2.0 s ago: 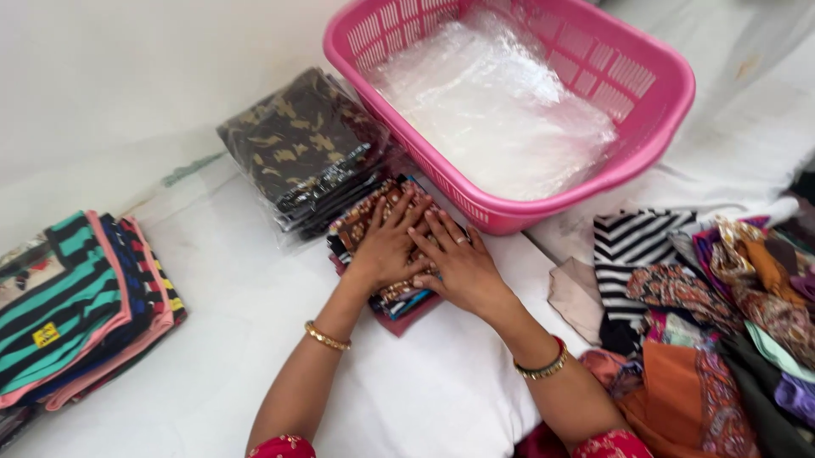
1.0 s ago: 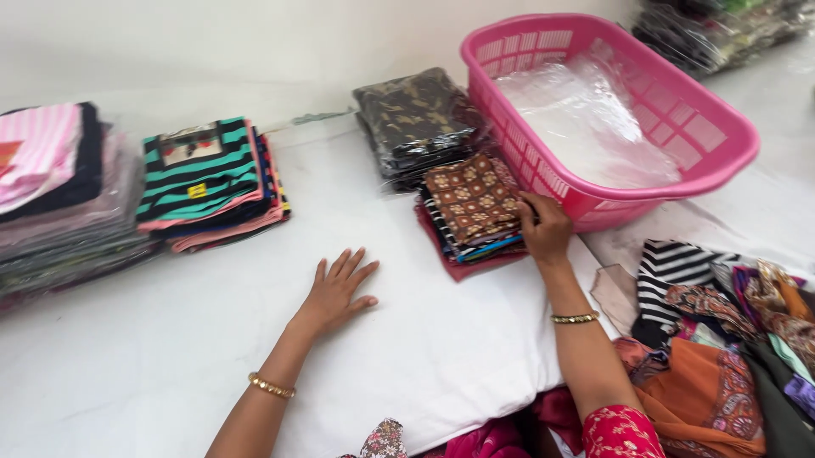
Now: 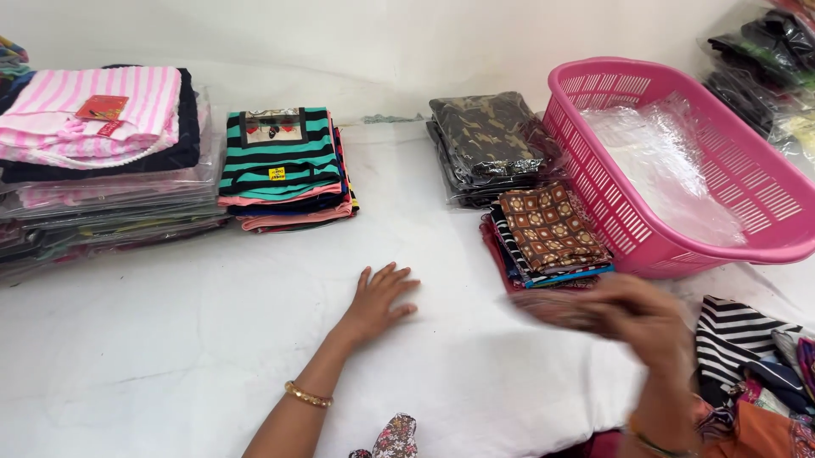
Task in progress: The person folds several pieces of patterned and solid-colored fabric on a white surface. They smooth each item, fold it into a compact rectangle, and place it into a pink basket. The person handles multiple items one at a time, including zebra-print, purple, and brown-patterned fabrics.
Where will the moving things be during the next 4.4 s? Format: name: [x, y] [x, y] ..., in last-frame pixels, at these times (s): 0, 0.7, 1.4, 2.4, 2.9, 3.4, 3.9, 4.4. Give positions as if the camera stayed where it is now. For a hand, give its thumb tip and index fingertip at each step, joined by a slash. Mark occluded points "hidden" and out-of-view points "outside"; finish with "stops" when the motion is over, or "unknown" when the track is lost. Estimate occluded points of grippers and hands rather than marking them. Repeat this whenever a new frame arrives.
brown and black floral patterned cloth: [573, 309] [407, 283] [394, 255] [394, 259] [395, 198] [408, 288] [401, 333] [395, 319]
left hand: [414, 311]/[416, 281] [397, 277]/[398, 270] [301, 237]/[301, 232] [336, 267]/[345, 257] [300, 166]/[306, 163] [326, 344]/[334, 340] [330, 398]/[323, 394] [314, 314]/[306, 312]
right hand: [594, 303]/[594, 296] [440, 234]/[441, 240] [474, 223]/[470, 221] [450, 230]/[448, 217] [462, 155]/[462, 155] [490, 311]/[482, 305] [487, 352]/[480, 345] [453, 275]/[455, 272]

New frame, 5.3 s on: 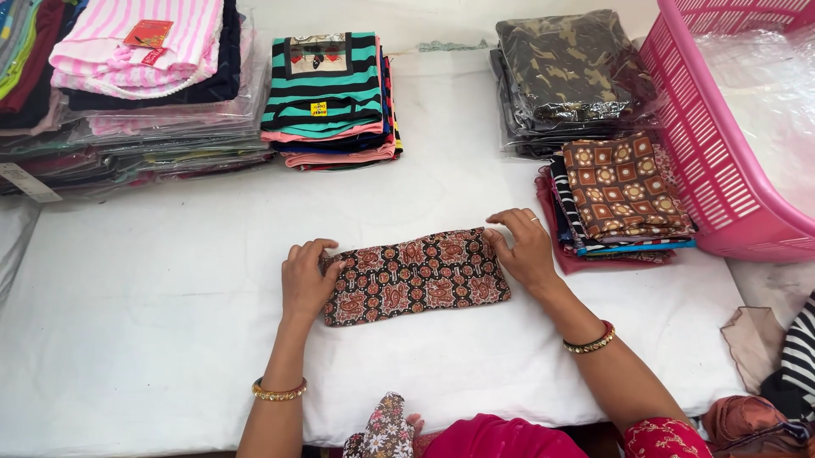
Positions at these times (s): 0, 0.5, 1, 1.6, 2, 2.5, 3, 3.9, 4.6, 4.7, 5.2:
brown and black floral patterned cloth: [415, 276] [416, 275] [415, 272] [414, 276] [366, 284] [363, 276] [360, 282] [374, 270] [643, 216] [634, 198] [622, 179]
left hand: [342, 263]/[333, 251] [340, 260]/[332, 252] [339, 259]/[330, 234] [354, 258]/[363, 250] [334, 247]/[354, 244] [326, 276]/[310, 228] [313, 270]/[296, 230] [356, 274]/[353, 256] [595, 182]/[611, 153] [603, 161]/[617, 129] [590, 150]/[608, 116]
right hand: [482, 234]/[490, 224] [474, 244]/[479, 229] [480, 231]/[486, 225] [463, 249]/[474, 198] [363, 256]/[364, 200] [407, 255]/[400, 238] [361, 255]/[355, 240] [378, 254]/[365, 225] [682, 170]/[700, 133] [678, 153]/[694, 119] [636, 148]/[665, 106]

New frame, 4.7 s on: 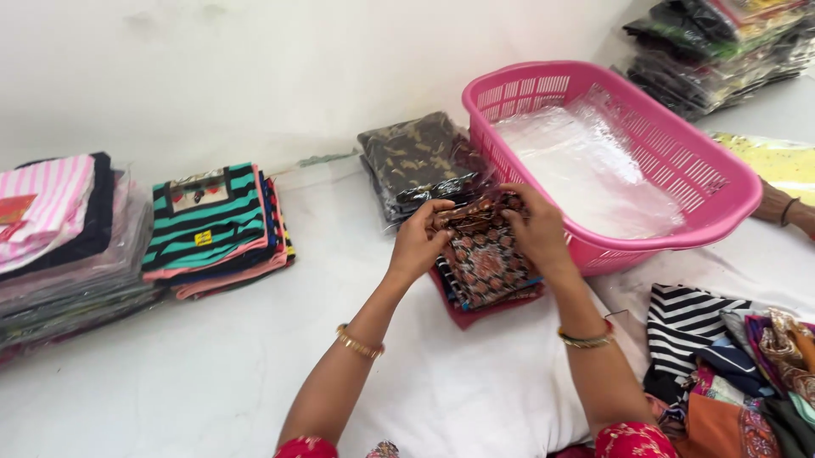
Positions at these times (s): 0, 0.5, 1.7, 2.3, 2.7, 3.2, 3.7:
brown and black floral patterned cloth: [485, 254] [478, 239] stops
black and white zebra-striped cloth: [684, 326] [684, 326] [684, 326] [668, 314] [429, 338] [414, 340] [281, 376]
left hand: [449, 231]/[450, 205] [446, 221]/[448, 193] [427, 322]/[418, 264] [310, 370]/[305, 325] [291, 353]/[290, 319] [256, 353]/[263, 336] [35, 399]/[41, 388]
right hand: [502, 212]/[502, 185] [477, 213]/[485, 177] [555, 285]/[562, 257] [641, 333]/[647, 323] [408, 380]/[392, 341] [448, 405]/[434, 339] [435, 361]/[435, 360]

